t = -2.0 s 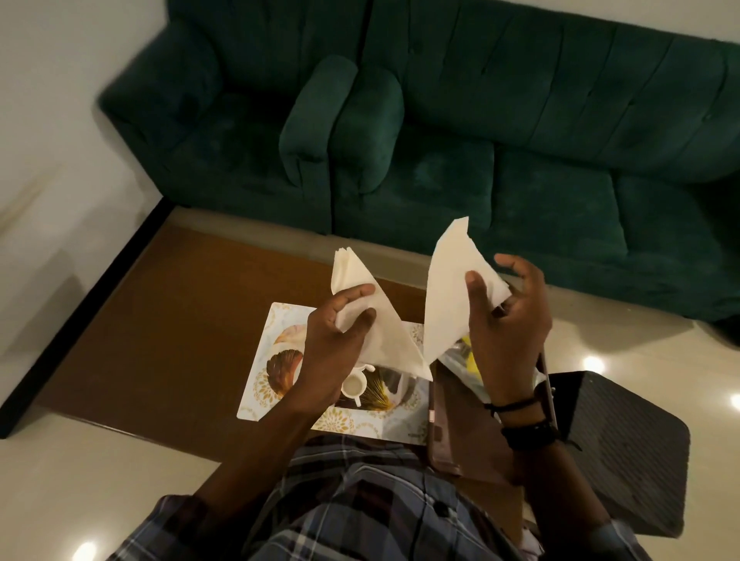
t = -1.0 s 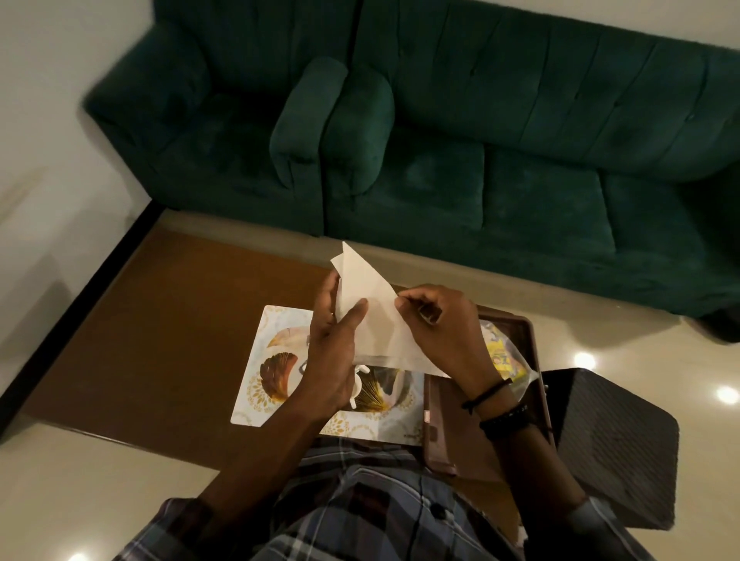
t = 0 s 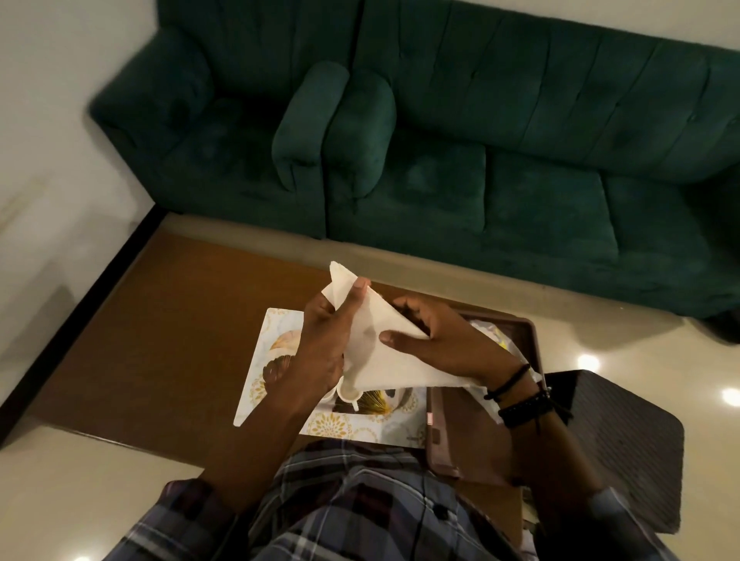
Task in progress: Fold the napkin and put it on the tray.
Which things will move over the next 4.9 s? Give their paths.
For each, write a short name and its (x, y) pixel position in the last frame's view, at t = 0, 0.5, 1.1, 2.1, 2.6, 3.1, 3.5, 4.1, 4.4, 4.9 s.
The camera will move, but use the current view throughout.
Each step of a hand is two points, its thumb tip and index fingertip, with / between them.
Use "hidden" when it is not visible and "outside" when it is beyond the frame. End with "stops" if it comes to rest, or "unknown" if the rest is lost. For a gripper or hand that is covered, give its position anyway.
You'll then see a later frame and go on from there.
folded white paper napkins: (382, 345) (391, 311) (375, 282) (404, 273) (402, 286) (389, 296) (384, 301) (372, 326) (390, 352) (358, 360)
left hand: (368, 277)/(361, 287) (307, 255)/(321, 268) (366, 281)/(367, 274) (376, 288)/(384, 291) (348, 265)/(373, 268) (347, 265)/(360, 265) (332, 260)/(349, 268) (317, 311)/(336, 312) (354, 364)/(351, 362) (333, 364)/(326, 358)
right hand: (381, 333)/(379, 310) (415, 309)/(411, 291) (392, 280)/(401, 269) (426, 264)/(433, 251) (408, 299)/(408, 273) (437, 253)/(432, 261) (432, 275)/(436, 262) (380, 333)/(376, 332) (390, 360)/(395, 358) (379, 378)/(379, 343)

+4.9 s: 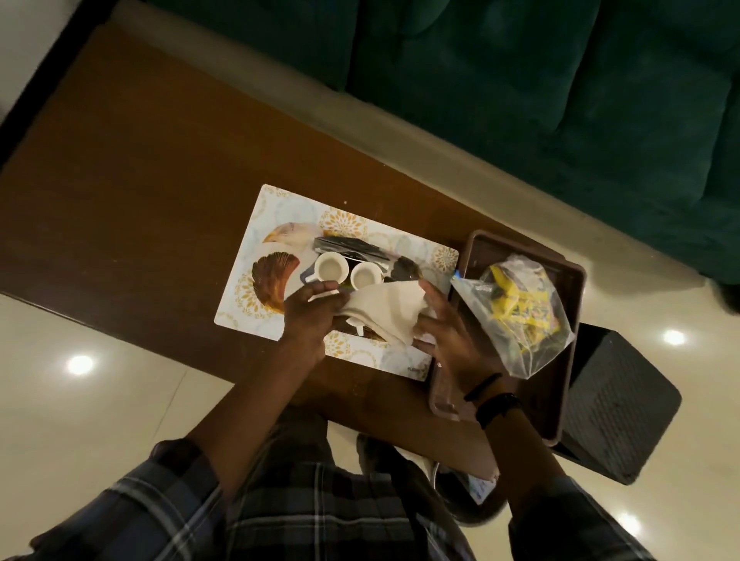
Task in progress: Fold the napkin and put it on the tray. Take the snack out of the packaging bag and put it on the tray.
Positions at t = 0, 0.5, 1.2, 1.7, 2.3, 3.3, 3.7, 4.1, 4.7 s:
folded white paper napkins: (387, 308) (381, 268) (354, 261) (352, 259) (355, 250) (356, 252) (344, 243) stops
yellow ZOFF snack packet: (519, 303) (519, 303) (519, 303) (519, 303) (519, 303) (519, 303) (519, 303) (519, 303) (492, 304)
left hand: (348, 296)/(340, 286) (347, 256)/(356, 255) (324, 227)/(324, 225) (340, 270)/(354, 220) (335, 241)/(341, 230) (318, 249)/(331, 220) (385, 285)/(401, 248) (442, 336)/(452, 304) (509, 357)/(490, 311)
right hand: (406, 328)/(414, 280) (370, 283)/(393, 242) (382, 268)/(375, 250) (386, 268)/(373, 243) (388, 261)/(379, 244) (392, 272)/(399, 244) (457, 298)/(487, 280) (496, 352)/(494, 345) (545, 322)/(580, 316)

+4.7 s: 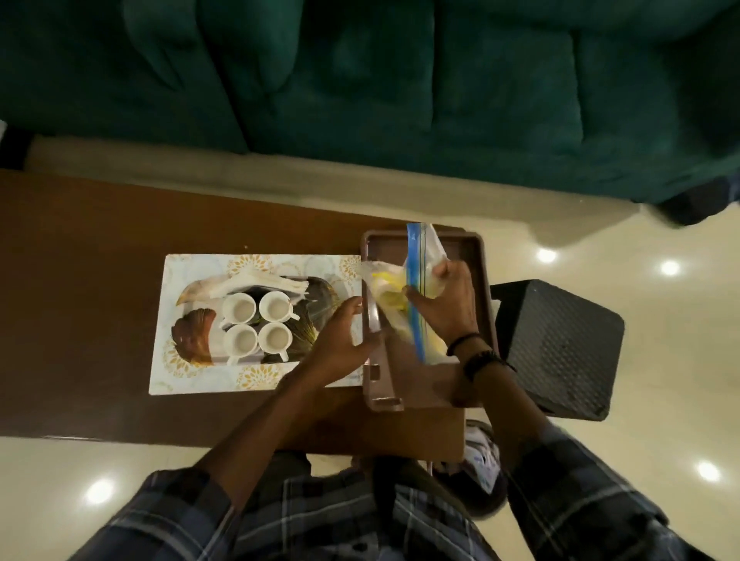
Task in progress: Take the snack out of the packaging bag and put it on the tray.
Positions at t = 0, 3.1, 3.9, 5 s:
clear zip bag with blue seal: (410, 291) (405, 357) (248, 291) (364, 281)
yellow ZOFF snack packet: (393, 291) (406, 366) (412, 314) (464, 557)
yellow ZOFF snack packet: hidden (403, 409) (446, 329) (465, 492)
left hand: (384, 332)/(364, 298) (328, 282)/(321, 300) (173, 280)/(194, 279) (231, 314)/(237, 308)
right hand: (409, 291)/(435, 275) (429, 334)/(422, 321) (418, 318)/(425, 312) (444, 294)/(493, 262)

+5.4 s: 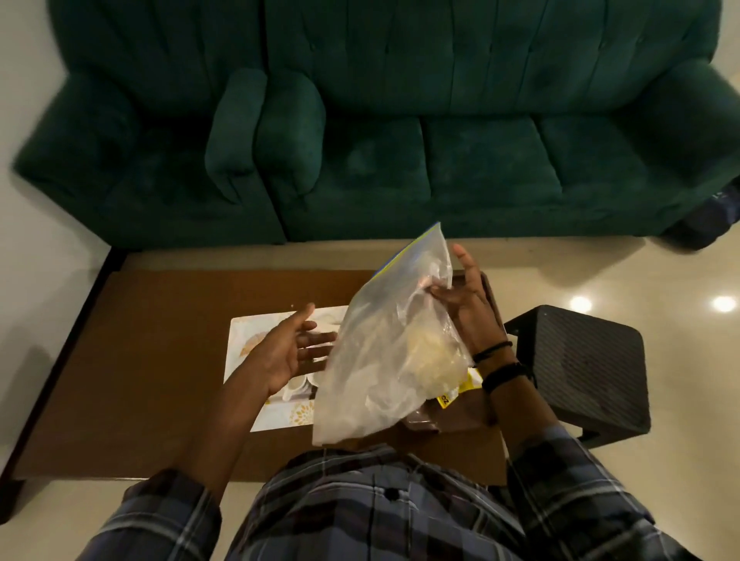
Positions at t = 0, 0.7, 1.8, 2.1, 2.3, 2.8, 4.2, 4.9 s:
clear zip bag with blue seal: (391, 345) (374, 313) (374, 317) (367, 321) (372, 310) (356, 320) (534, 525) (526, 495)
left hand: (317, 309)/(322, 327) (318, 305)/(310, 282) (350, 326)/(333, 299) (359, 307)/(352, 310) (349, 291)/(353, 300) (360, 280)/(366, 283) (514, 444)/(495, 424) (505, 446)/(495, 429)
right hand: (434, 291)/(450, 250) (431, 301)/(445, 259) (414, 301)/(413, 300) (399, 281)/(414, 251) (387, 283)/(408, 250) (345, 373)/(355, 287) (540, 512)/(561, 520) (529, 482)/(563, 484)

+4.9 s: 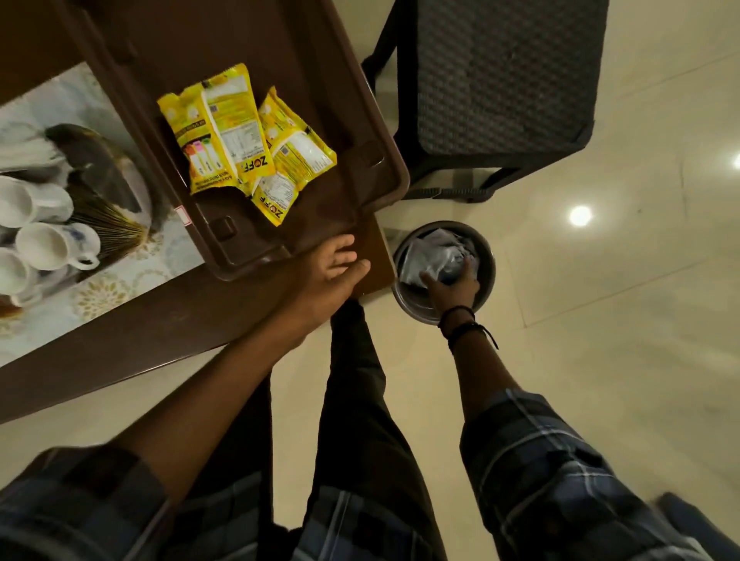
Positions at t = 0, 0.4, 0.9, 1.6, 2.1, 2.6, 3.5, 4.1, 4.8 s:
yellow ZOFF snack packet: (216, 131) (216, 131) (216, 131) (134, 124) (26, 170) outside outside outside outside
yellow ZOFF snack packet: (291, 156) (291, 156) (292, 146) (275, 147) (210, 111) (77, 155) (103, 182) stops
left hand: (361, 264)/(350, 238) (283, 249)/(271, 227) (221, 205)/(209, 194) (105, 107)/(120, 133) outside outside outside outside outside
right hand: (423, 271)/(467, 254) (352, 193)/(401, 167) (252, 203)/(274, 152) (247, 195)/(289, 138) (209, 126)/(231, 134) (90, 166)/(80, 134) (109, 199)/(129, 143) outside outside

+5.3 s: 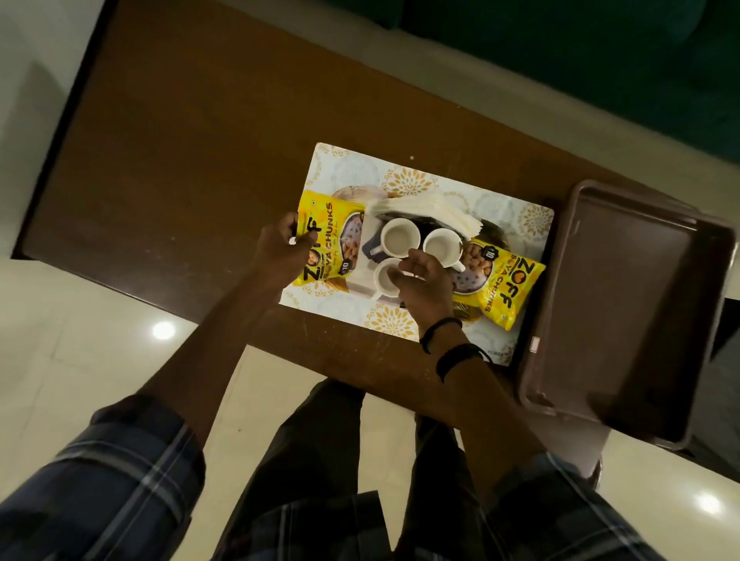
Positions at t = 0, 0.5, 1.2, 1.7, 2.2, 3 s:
brown plastic tray: (630, 312) (630, 312) (630, 312) (623, 312) (633, 324) outside
left hand: (316, 233)/(315, 232) (331, 231)/(310, 214) (500, 301)/(479, 255) (567, 371)/(539, 333) (560, 376)/(548, 356) outside/(732, 392)
right hand: (391, 272)/(408, 256) (387, 276)/(405, 247) (531, 323)/(563, 306) (673, 409)/(713, 400) (694, 420)/(692, 409) outside

